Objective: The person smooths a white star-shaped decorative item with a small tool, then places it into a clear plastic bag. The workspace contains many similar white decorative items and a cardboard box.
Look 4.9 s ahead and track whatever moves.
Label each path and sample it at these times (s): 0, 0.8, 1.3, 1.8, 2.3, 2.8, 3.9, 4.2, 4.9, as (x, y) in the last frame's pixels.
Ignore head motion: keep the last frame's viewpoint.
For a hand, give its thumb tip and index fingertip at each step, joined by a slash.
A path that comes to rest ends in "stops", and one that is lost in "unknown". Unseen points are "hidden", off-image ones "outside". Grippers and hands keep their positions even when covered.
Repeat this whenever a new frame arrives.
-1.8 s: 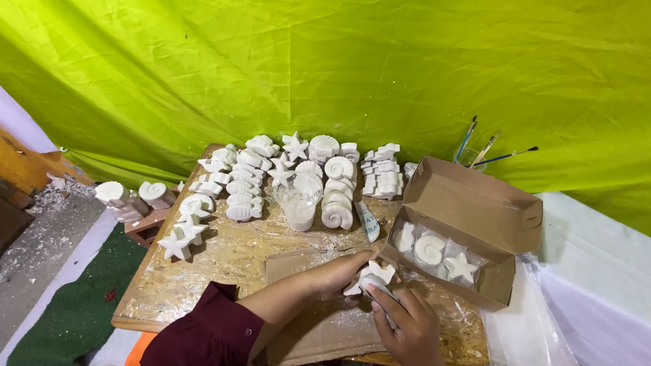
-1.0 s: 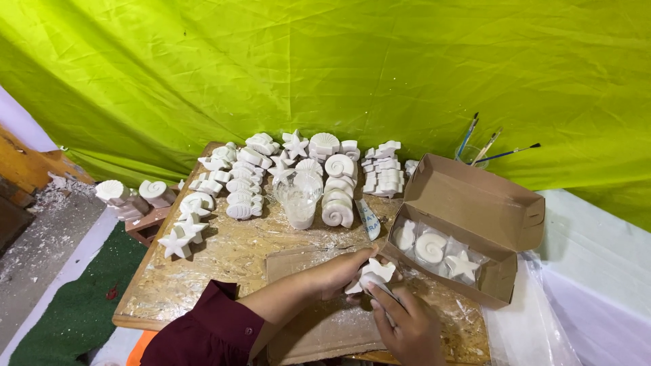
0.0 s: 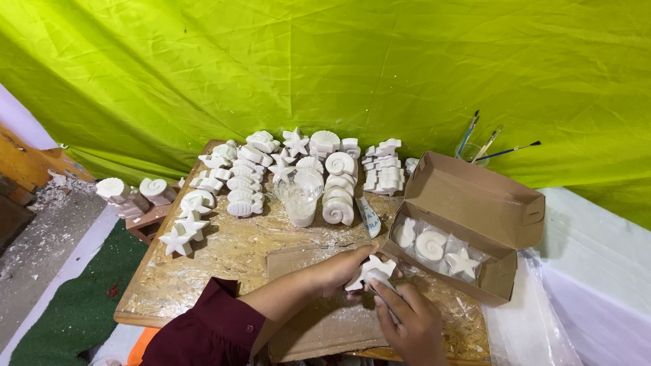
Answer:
left hand: (375, 246)/(382, 280) (375, 249)/(385, 280) (376, 248)/(383, 283) (374, 250)/(385, 279) (373, 249)/(383, 281) (373, 247)/(380, 280) (371, 243)/(382, 275) (370, 245)/(385, 267) (372, 247)/(383, 255)
right hand: (382, 301)/(375, 279) (387, 296)/(384, 280) (378, 300)/(373, 282) (378, 304)/(371, 284) (380, 303)/(374, 284) (380, 300)/(376, 282) (384, 292)/(380, 276) (387, 292)/(386, 272) (391, 293)/(389, 278)

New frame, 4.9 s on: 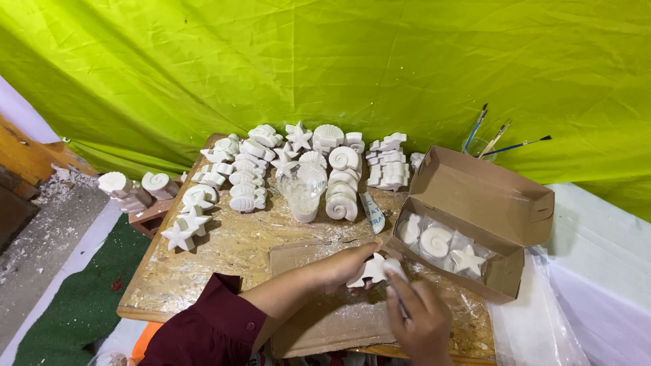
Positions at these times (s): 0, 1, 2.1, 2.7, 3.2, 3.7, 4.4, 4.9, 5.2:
left hand: (375, 242)/(386, 250) (376, 243)/(390, 264) (376, 242)/(387, 271) (376, 242)/(386, 269) (379, 240)/(390, 268) (379, 237)/(391, 269) (376, 230)/(387, 244) (373, 228)/(386, 242) (384, 246)/(381, 246)
right hand: (394, 288)/(392, 273) (395, 290)/(394, 274) (390, 292)/(387, 275) (398, 290)/(396, 272) (401, 288)/(402, 270) (389, 298)/(385, 278) (403, 296)/(406, 283) stops

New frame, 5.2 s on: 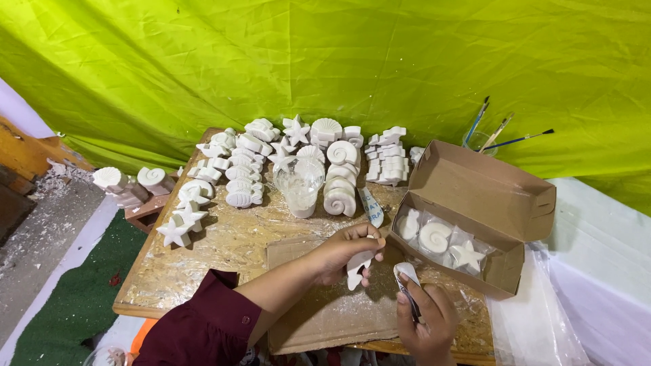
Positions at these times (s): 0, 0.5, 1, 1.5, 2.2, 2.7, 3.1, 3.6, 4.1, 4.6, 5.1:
white plaster dolphin figure: (359, 261) (361, 259) (363, 256) (362, 254) (365, 263) (368, 256) (375, 251) (364, 228) (352, 215) (355, 214) (360, 212)
folded gray sandpaper tool: (407, 283) (407, 282) (406, 281) (407, 281) (404, 276) (403, 275) (409, 273) (408, 221) (388, 215) (383, 217) (368, 223)
left hand: (382, 244)/(379, 245) (380, 248)/(380, 238) (379, 261)/(381, 240) (379, 255)/(379, 236) (367, 231)/(384, 245) (366, 231)/(388, 245) (377, 231)/(398, 230) (359, 208)/(378, 211) (342, 198)/(364, 195) (347, 202)/(366, 185) (346, 200)/(365, 189)
right hand: (402, 295)/(406, 281) (402, 295)/(406, 281) (402, 294)/(406, 281) (401, 294)/(405, 279) (400, 289)/(402, 273) (399, 289)/(402, 270) (401, 288)/(408, 269) (408, 233)/(405, 207) (389, 229)/(380, 213) (383, 228)/(374, 212) (371, 234)/(362, 220)

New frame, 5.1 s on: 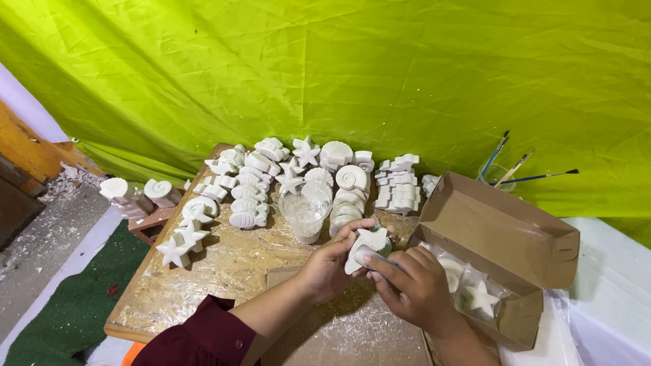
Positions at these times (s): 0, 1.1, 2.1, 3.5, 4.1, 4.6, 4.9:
white plaster dolphin figure: (366, 246) (364, 248) (362, 253) (358, 253) (357, 254) stops
folded gray sandpaper tool: (374, 260) (377, 258) (396, 243) (379, 249) (377, 251) stops
left hand: (352, 233)/(374, 222) (353, 233)/(373, 222) (355, 237)/(375, 232) (354, 238)/(379, 229) (356, 239)/(377, 231) (356, 240)/(375, 231) (358, 244)/(378, 235)
right hand: (376, 272)/(368, 258) (377, 267)/(369, 254) (395, 257)/(388, 239) (382, 262)/(373, 246) (383, 265)/(372, 248) (380, 265)/(371, 248) (378, 265)/(369, 246)

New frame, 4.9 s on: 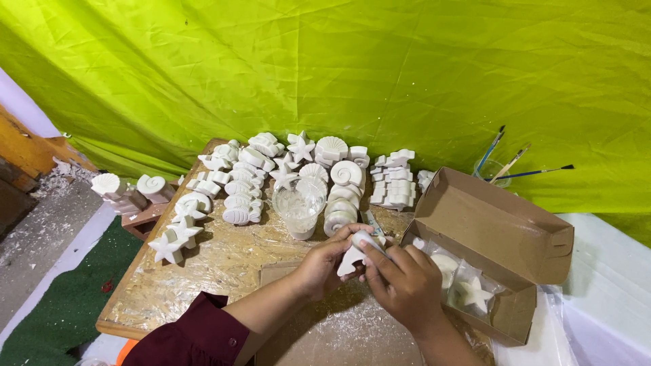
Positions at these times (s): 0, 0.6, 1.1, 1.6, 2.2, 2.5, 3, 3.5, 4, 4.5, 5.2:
folded gray sandpaper tool: (369, 245) (376, 245) (387, 243) (371, 251) (382, 246) (370, 251) (376, 248) (375, 250) (380, 249) (366, 258) (420, 235)
right hand: (374, 260)/(365, 241) (380, 252)/(371, 240) (389, 252)/(380, 238) (374, 262)/(365, 250) (385, 256)/(376, 243) (373, 263)/(365, 253) (381, 259)/(370, 244) (380, 261)/(370, 252) (385, 258)/(376, 247) (372, 270)/(361, 259) (417, 244)/(413, 229)

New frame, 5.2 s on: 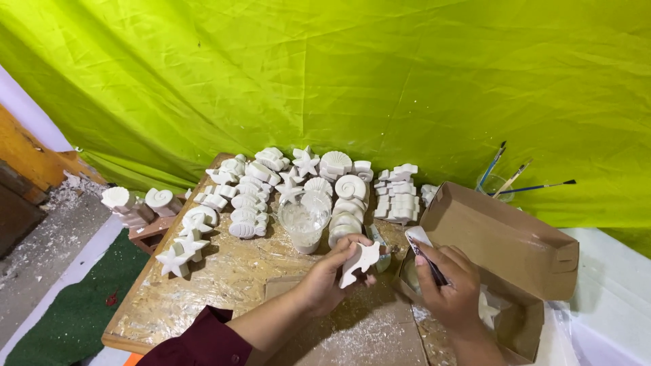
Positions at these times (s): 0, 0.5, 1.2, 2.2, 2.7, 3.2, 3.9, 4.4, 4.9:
folded gray sandpaper tool: (422, 250) (420, 250) (418, 252) (417, 255) (415, 255) (366, 279) (374, 271) (381, 263) (385, 259)
left hand: (358, 248)/(371, 244) (355, 246)/(371, 241) (360, 250)/(367, 248) (345, 239)/(371, 239) (356, 250)/(376, 228) (360, 252)/(379, 234) stops
right hand: (419, 259)/(416, 244) (418, 260)/(414, 244) (415, 263)/(411, 246) (414, 267)/(411, 247) (412, 266)/(409, 248) (373, 290)/(364, 275) (381, 279)/(370, 270) (386, 272)/(376, 262) (388, 273)/(380, 257)

